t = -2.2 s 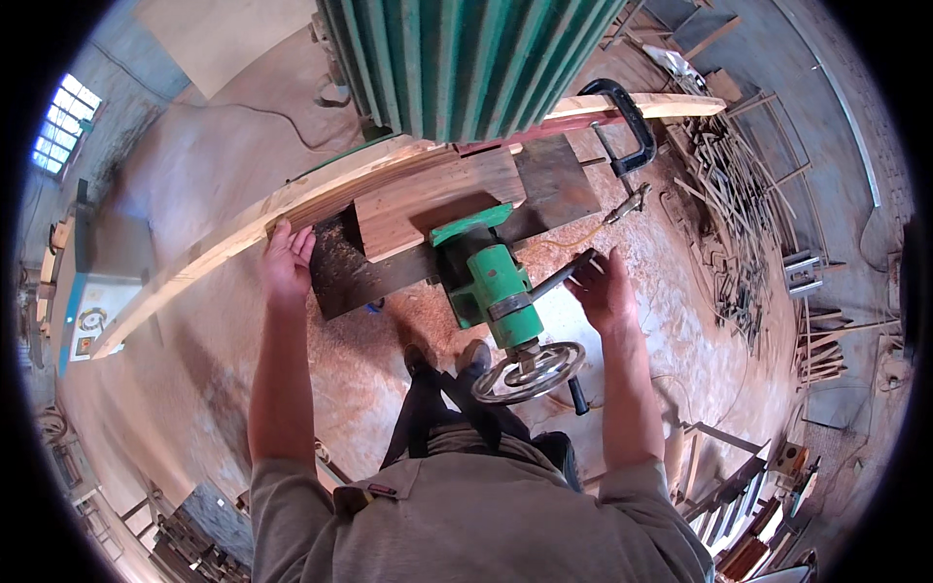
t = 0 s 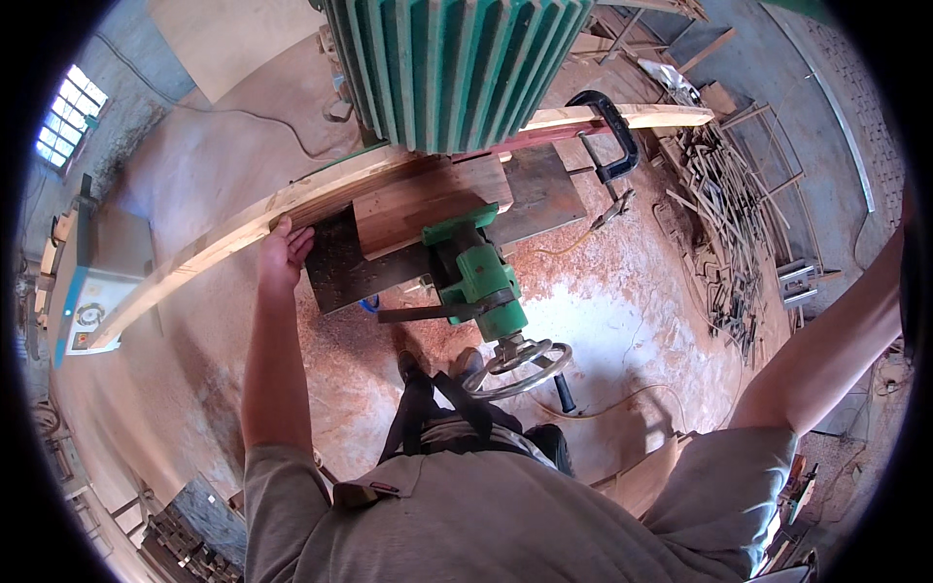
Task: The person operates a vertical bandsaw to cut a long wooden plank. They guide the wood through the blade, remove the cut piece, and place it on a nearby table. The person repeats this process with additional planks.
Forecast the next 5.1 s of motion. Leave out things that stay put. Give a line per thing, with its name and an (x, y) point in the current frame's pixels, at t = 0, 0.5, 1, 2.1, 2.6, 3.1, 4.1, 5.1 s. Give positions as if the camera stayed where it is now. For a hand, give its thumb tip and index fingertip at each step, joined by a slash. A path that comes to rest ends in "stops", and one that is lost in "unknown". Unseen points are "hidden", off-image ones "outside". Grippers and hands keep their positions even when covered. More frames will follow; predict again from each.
first brown wooden slat: (364, 184) (363, 184) (361, 186) (358, 188) (364, 182) (362, 187) (327, 200) (638, 437)
long green feed lever with white grip: hidden hidden (845, 137) (731, 216) (775, 187) hidden hidden hidden
green ribbed motor head: (452, 66) (455, 67) (462, 71) (430, 74) (446, 69) (465, 43) stops
left hand: (285, 215)/(294, 219) (284, 214)/(293, 219) (283, 214)/(291, 219) (279, 215)/(287, 219) (282, 213)/(290, 218) (289, 218)/(294, 217) (244, 236)/(253, 230) (603, 447)/(616, 424)

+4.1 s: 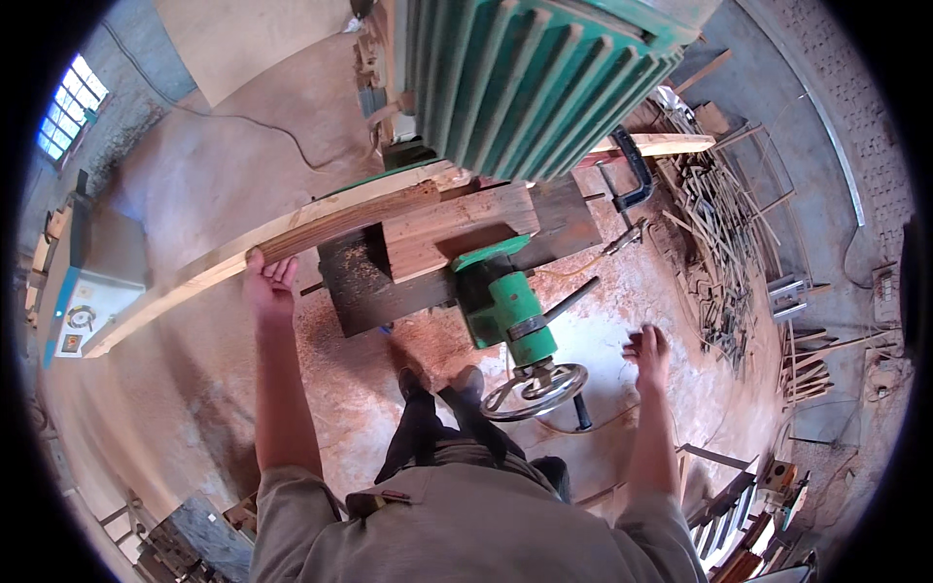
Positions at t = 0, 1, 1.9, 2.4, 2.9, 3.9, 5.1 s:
first brown wooden slat: (344, 219) (647, 451) (681, 547) (680, 546) (680, 543) hidden hidden
metal air blow gun: (627, 238) (627, 238) (627, 238) (627, 238) (627, 238) (627, 238) (665, 221)
left hand: (256, 252)/(266, 246) (619, 461)/(632, 439) (578, 395)/(575, 392) (578, 442)/(569, 440) (558, 451)/(552, 450) (452, 538)/(455, 544) (485, 518)/(488, 518)
right hand: (649, 325)/(639, 327) (653, 453)/(643, 444) (684, 541)/(680, 539) (685, 542)/(682, 542) (681, 541)/(674, 546) (636, 244)/(632, 225) (643, 216)/(642, 227)

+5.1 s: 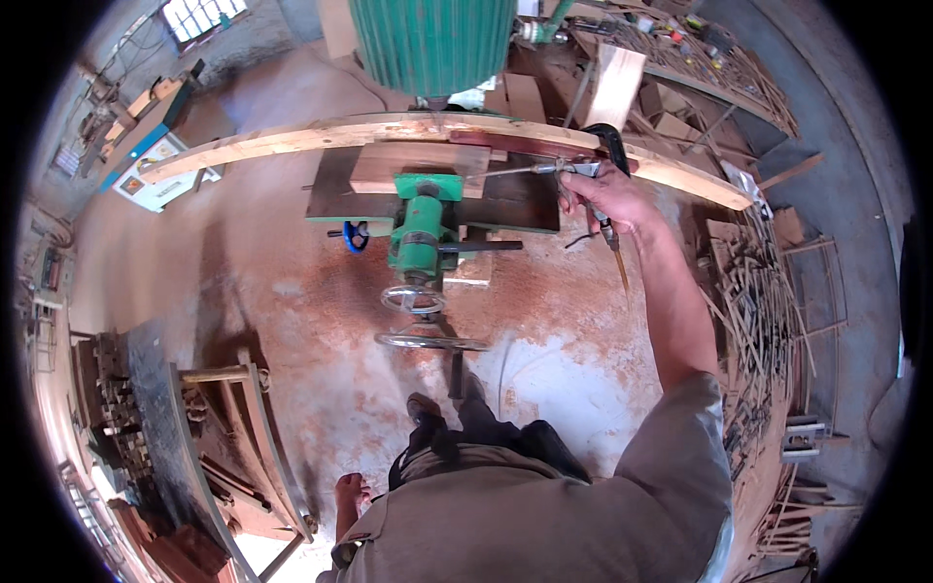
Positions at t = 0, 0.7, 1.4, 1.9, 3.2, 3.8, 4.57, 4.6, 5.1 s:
second brown wooden slat: hidden hidden hidden hidden (94, 386) (100, 295) (274, 245) (277, 240) (347, 143)
metal air blow gun: (576, 171) (598, 215) hidden hidden hidden hidden (585, 226) stops
left hand: (357, 475)/(361, 478) (357, 477)/(361, 477) (326, 454)/(326, 459) (189, 401)/(195, 407) (84, 410)/(82, 410) (95, 337)/(90, 337) (203, 254)/(216, 253) (206, 247)/(219, 247) (279, 147)/(288, 148)
right hand: (565, 172)/(569, 190) (605, 229)/(600, 214) (575, 237)/(590, 227) (372, 240)/(380, 243) (297, 330)/(302, 335) (156, 323)/(158, 305) (256, 238)/(268, 227) (262, 232)/(274, 222) (310, 228)/(320, 228)

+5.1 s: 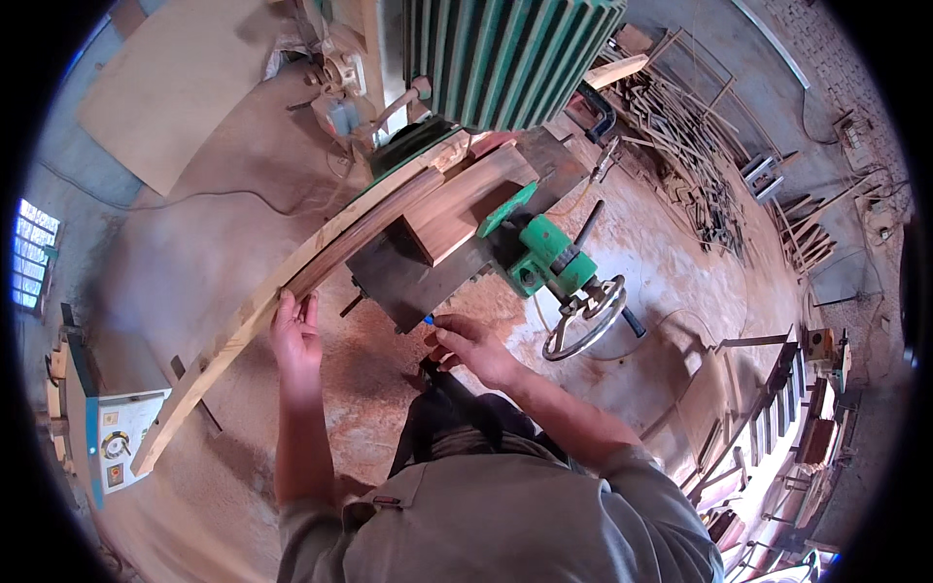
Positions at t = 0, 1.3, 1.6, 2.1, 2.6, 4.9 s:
second brown wooden slat: (360, 230) (398, 209) (399, 209) (398, 211) (398, 215) (388, 212)
dark metal clamp lever: (588, 226) (588, 226) (587, 232) (497, 299) (498, 306) (508, 292)
left hand: (285, 294)/(291, 288) (329, 259)/(334, 261) (329, 259)/(332, 262) (328, 260)/(333, 262) (338, 261)/(344, 261) (323, 263)/(327, 266)
right hand: (442, 333)/(433, 326) (630, 203)/(623, 207) (614, 191)/(600, 197) (468, 310)/(479, 303) (472, 322)/(492, 323) unknown

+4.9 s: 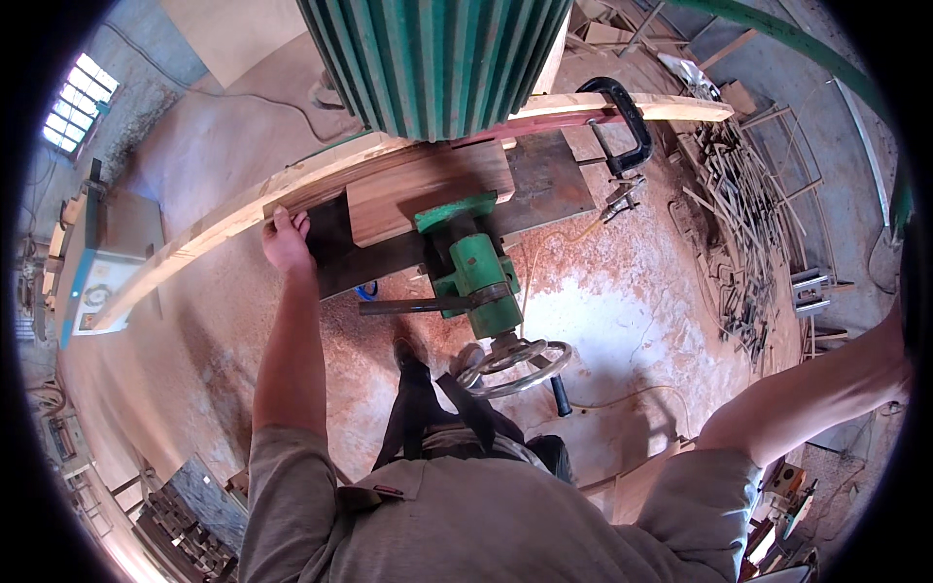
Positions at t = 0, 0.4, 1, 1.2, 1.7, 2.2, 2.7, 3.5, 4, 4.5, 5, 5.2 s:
second brown wooden slat: (356, 179) (348, 180) (348, 180) (349, 180) (356, 172) (352, 180) (350, 186) (222, 234) (245, 297) (301, 213) (323, 189) (338, 184)
dark metal clamp lever: (401, 306) (401, 306) (401, 306) (401, 306) (401, 306) (401, 306) (536, 269) (525, 282) (542, 265) stops
long green feed lever with white grip: hidden (843, 143) (758, 191) (734, 199) (795, 186) hidden hidden hidden hidden hidden hidden hidden
green ribbed motor head: hidden (436, 59) (444, 57) (437, 59) (435, 48) (415, 28) stops
left hand: (274, 212)/(281, 216) (274, 214)/(279, 217) (272, 216)/(279, 218) (272, 215)/(280, 218) (277, 209)/(281, 214) (280, 207)/(290, 212) (282, 215)/(293, 218) (157, 279)/(163, 267) (219, 312)/(195, 276) (215, 275)/(225, 265) (234, 228)/(241, 221) (250, 220)/(256, 216)

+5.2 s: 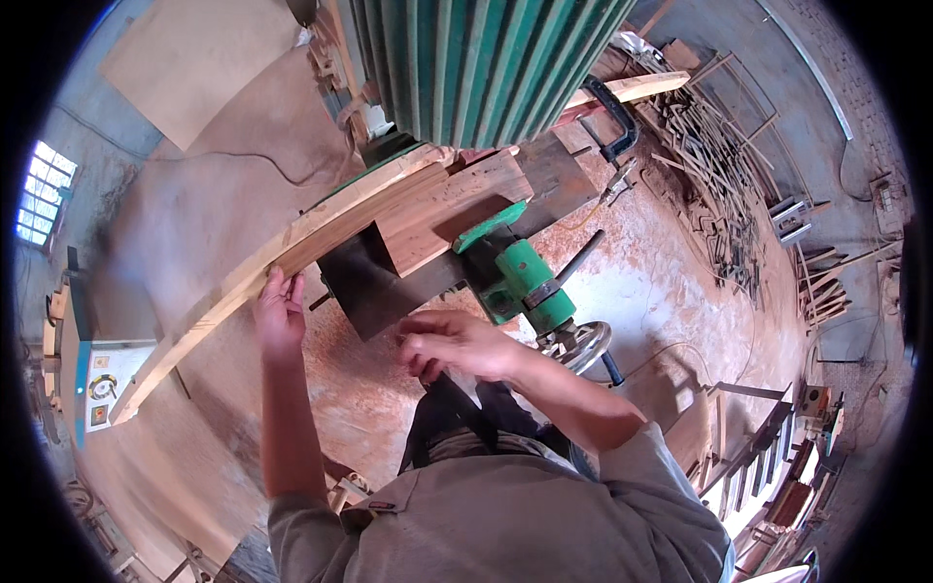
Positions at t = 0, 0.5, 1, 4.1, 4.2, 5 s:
second brown wooden slat: (357, 216) (376, 206) (375, 205) (364, 211) stops
dark metal clamp lever: (580, 257) (580, 257) (577, 260) (460, 325) stops
long green feed lever with white grip: hidden hidden hidden hidden (802, 100) (742, 175)
green ribbed motor head: (481, 64) (481, 64) (481, 64) hidden (463, 78) (464, 82)
left hand: (273, 268)/(277, 263) (296, 256)/(304, 255) (298, 255)/(304, 253) (296, 253)/(301, 252) stops
right hand: (413, 338)/(399, 332) (586, 301)/(563, 284) (615, 216)/(594, 225) unknown

